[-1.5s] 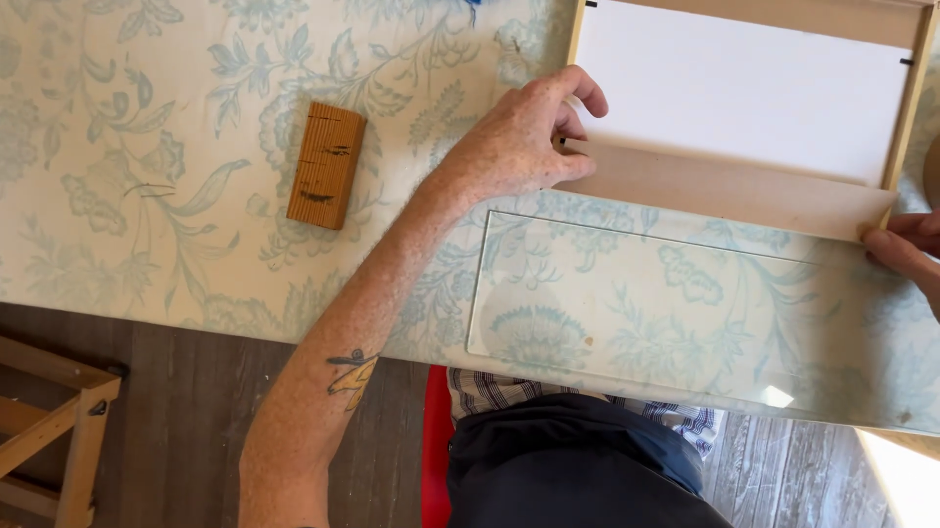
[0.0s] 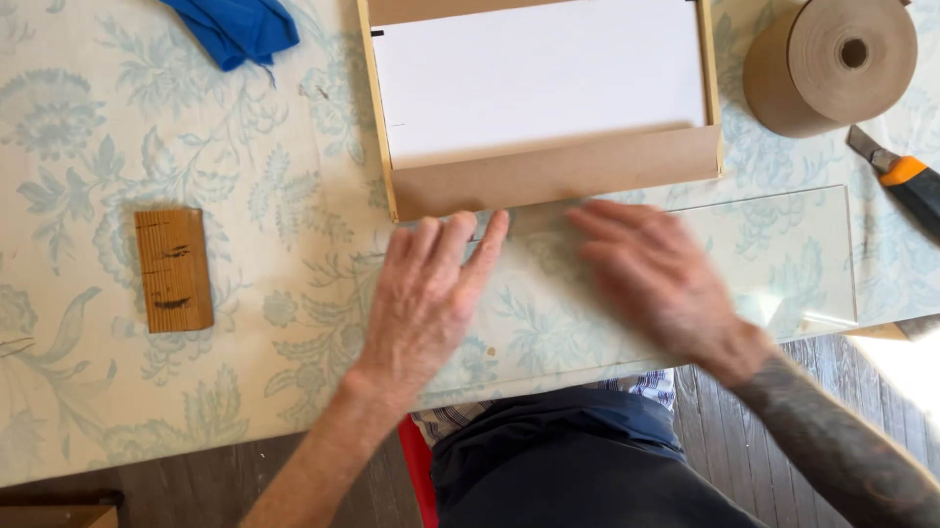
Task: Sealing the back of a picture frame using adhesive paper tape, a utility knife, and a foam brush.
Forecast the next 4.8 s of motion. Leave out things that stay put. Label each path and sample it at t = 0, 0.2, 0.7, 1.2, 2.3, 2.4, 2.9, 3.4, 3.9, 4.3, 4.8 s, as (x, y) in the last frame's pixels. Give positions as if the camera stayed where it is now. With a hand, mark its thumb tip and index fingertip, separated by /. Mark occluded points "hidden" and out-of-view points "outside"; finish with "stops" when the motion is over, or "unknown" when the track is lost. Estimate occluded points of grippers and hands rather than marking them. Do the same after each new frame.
strip of brown paper tape: (558, 173) (558, 174) (556, 177) (562, 174) (565, 170) (565, 170) (570, 166) (570, 166) (578, 162) (584, 164) (593, 164)
left hand: (454, 251)/(496, 212) (466, 249)/(499, 208) (500, 252)/(497, 207) (490, 257)/(490, 212) (554, 238)/(558, 189) (556, 237)/(557, 189) (571, 241)/(569, 193) (579, 250)/(568, 202) (583, 244)/(593, 181) (588, 232)/(592, 183) (594, 249)/(598, 194)
right hand: (592, 278)/(578, 244) (562, 261)/(539, 239) (545, 264)/(538, 244) (570, 267)/(555, 220) (603, 258)/(612, 234) (601, 262)/(610, 229) (582, 257)/(588, 219) (628, 271)/(633, 246) (615, 254)/(623, 228) (612, 254)/(624, 227) (614, 278)/(615, 243)

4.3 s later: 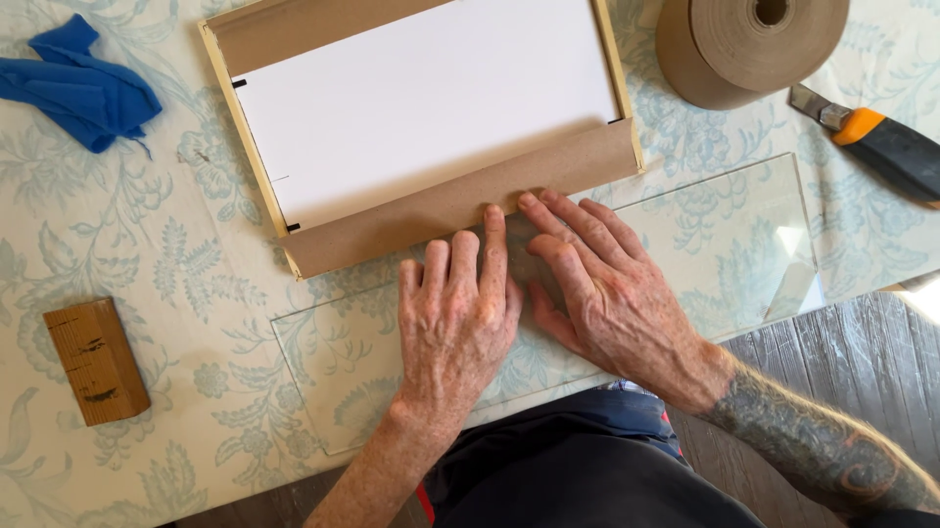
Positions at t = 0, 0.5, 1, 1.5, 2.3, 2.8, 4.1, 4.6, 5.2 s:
strip of brown paper tape: (464, 198) (468, 201) (475, 200) (502, 194) (459, 217) (403, 274) (415, 222) (402, 229) (444, 216)
left hand: (499, 258)/(491, 207) (508, 275)/(499, 219) (506, 269)/(502, 217) (539, 193)/(487, 208) (313, 269)/(251, 302) outside/(630, 398) (313, 278)/(301, 285) (323, 283)/(292, 275) (302, 292)/(308, 271)
right hand: (526, 280)/(533, 250) (530, 307)/(525, 270) (607, 259)/(610, 212) (560, 185)/(601, 175) (612, 168)/(658, 153) (723, 500)/(645, 206) (497, 220)/(504, 214) (351, 280)/(312, 261) (608, 201)/(596, 178)

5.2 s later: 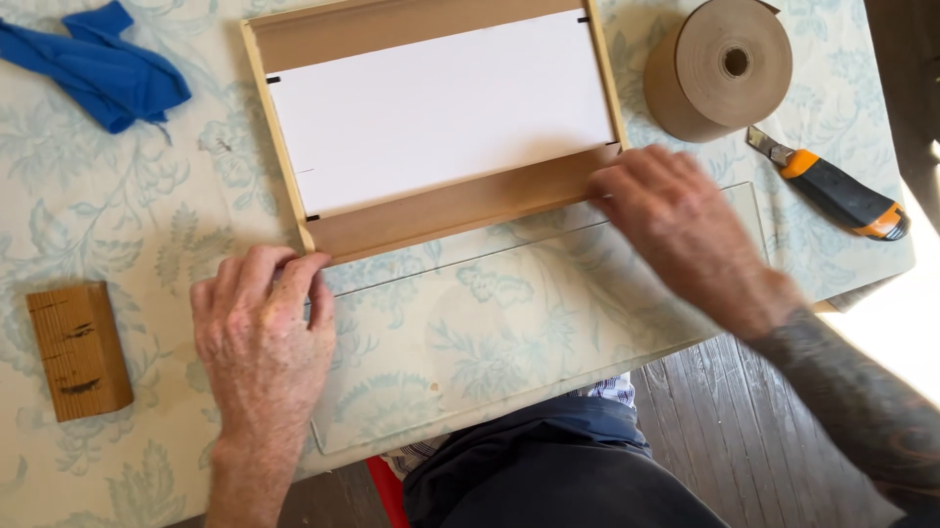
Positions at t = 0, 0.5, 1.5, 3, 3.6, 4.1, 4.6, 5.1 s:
strip of brown paper tape: (464, 205) (461, 207) (454, 205) (454, 211) (458, 201) (446, 207) (480, 196) (460, 212)
left hand: (311, 279)/(321, 257) (337, 268)/(322, 272) (337, 260)/(314, 258) (329, 266)/(312, 273) (328, 266)/(309, 274) (314, 253)/(281, 254) (336, 273)/(323, 258) (323, 269)/(316, 278)
right hand: (601, 207)/(591, 186) (609, 206)/(611, 185) (361, 260)/(353, 246) (522, 213)/(535, 210) (442, 233)/(430, 239) (352, 261)/(342, 253) (444, 235)/(409, 226) (597, 206)/(608, 192)

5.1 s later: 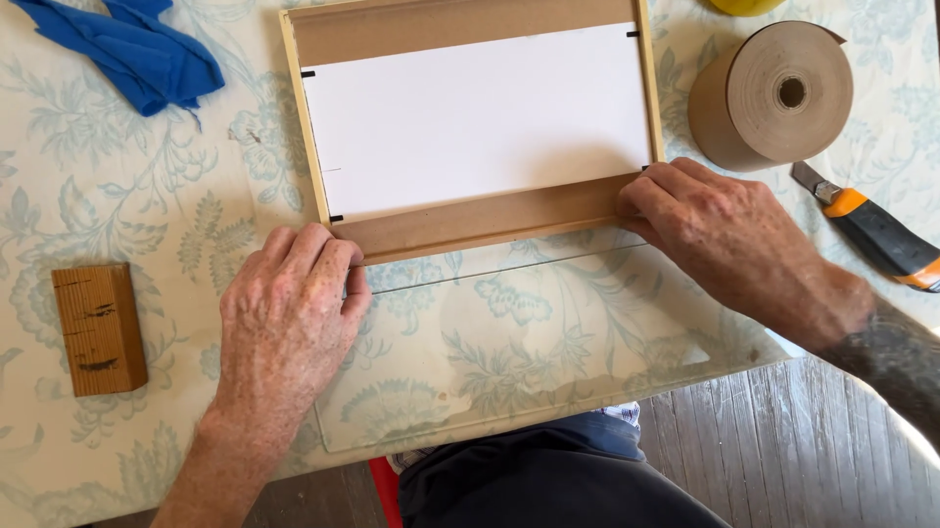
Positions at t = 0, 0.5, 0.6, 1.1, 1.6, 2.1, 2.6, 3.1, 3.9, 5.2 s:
small wooden block: (98, 329) (98, 329) (106, 334) (463, 307) (572, 195) (375, 227) (454, 215) (607, 192) (55, 342) (92, 338)
blue cloth: (144, 56) (144, 56) (144, 56) (144, 56) (144, 56) (144, 56) (144, 56) (144, 56) (144, 56) (446, 318)
left hand: (348, 263)/(340, 272) (233, 323)/(132, 291) (187, 359)/(66, 339) (463, 328)/(452, 270) (459, 314)/(399, 260) (475, 314)/(401, 254) (468, 312)/(406, 257) (461, 293)/(411, 260) (115, 328)/outside (408, 336)/(392, 291)
right hand: (633, 223)/(646, 210) (659, 259)/(639, 220) (646, 280)/(631, 244) (510, 315)/(476, 287) (609, 228)/(573, 204) (425, 253)/(380, 228) (493, 246)/(453, 214) (643, 224)/(606, 194) (161, 70)/outside (465, 298)/(436, 249)

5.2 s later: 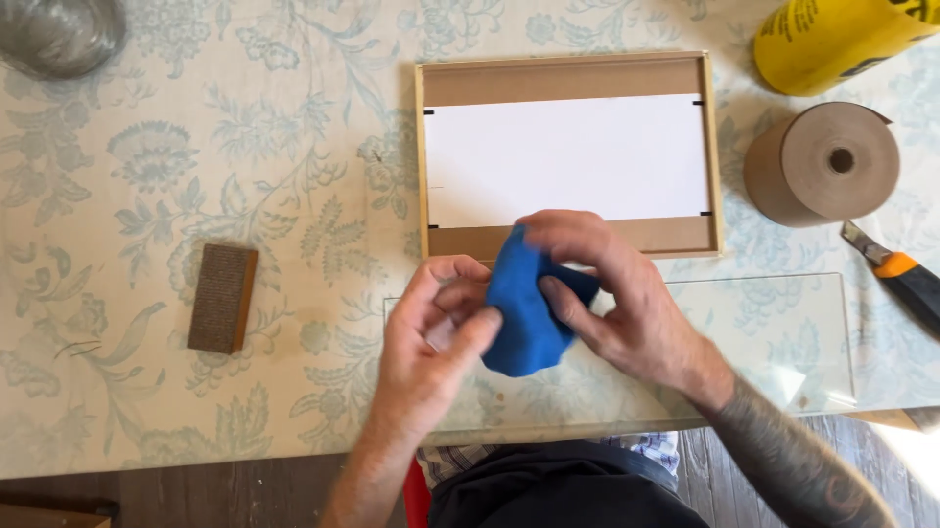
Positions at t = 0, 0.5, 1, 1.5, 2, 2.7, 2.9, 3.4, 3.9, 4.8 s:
blue cloth: (526, 308) (625, 357) (485, 282) (480, 276) (479, 282) (726, 272) (600, 270) (475, 252) (467, 250) (552, 269)
left hand: (496, 316)/(485, 279) (567, 355)/(554, 351) (423, 275)/(419, 225) (414, 273)/(414, 225) (430, 278)/(425, 224) (441, 277)/(428, 227) (441, 272)/(429, 228) (434, 270)/(418, 226) (437, 277)/(412, 217) (431, 271)/(428, 216)
right hand: (551, 285)/(535, 243) (590, 357)/(595, 324) (474, 272)/(439, 256) (440, 279)/(435, 254) (473, 279)/(468, 255) (690, 268)/(690, 245) (569, 270)/(562, 247) (445, 247)/(426, 235) (447, 253)/(429, 226) (544, 261)/(531, 239)

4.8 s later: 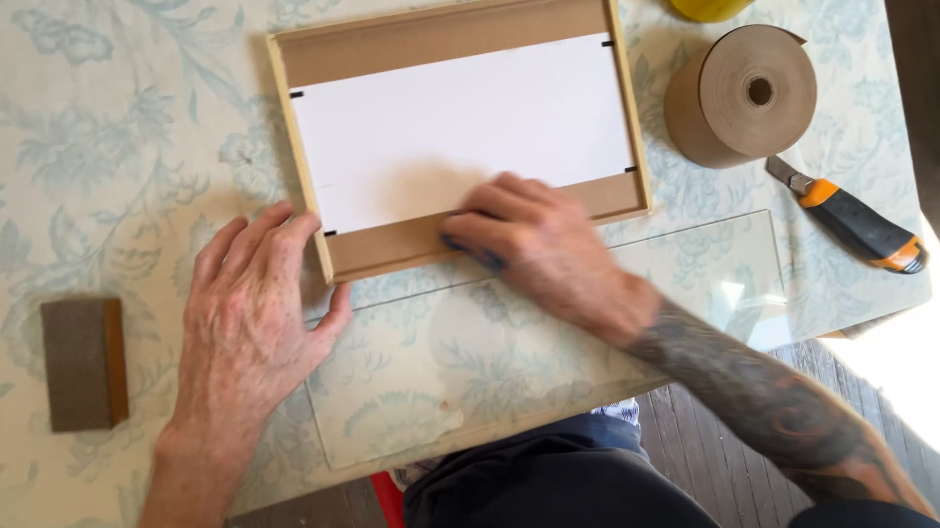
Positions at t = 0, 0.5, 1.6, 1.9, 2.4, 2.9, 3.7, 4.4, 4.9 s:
light wooden picture frame: (463, 135) (463, 135) (463, 135) (463, 135) (463, 135) (463, 135) (477, 74) outside outside
blue cloth: (477, 251) (668, 207) (560, 243) (354, 261) (363, 258) (725, 244) (834, 265) outside outside
left hand: (336, 279)/(312, 220) (344, 280)/(329, 217) (381, 281)/(323, 211) (344, 259)/(312, 201) (339, 290)/(325, 198) (302, 292)/(274, 221) (181, 208)/(168, 127) outside outside
right hand: (464, 245)/(444, 224) (649, 210)/(641, 183) (541, 239)/(529, 229) (364, 304)/(339, 282) (370, 296)/(350, 287) (710, 245)/(691, 217) (805, 225)/(846, 76) outside outside

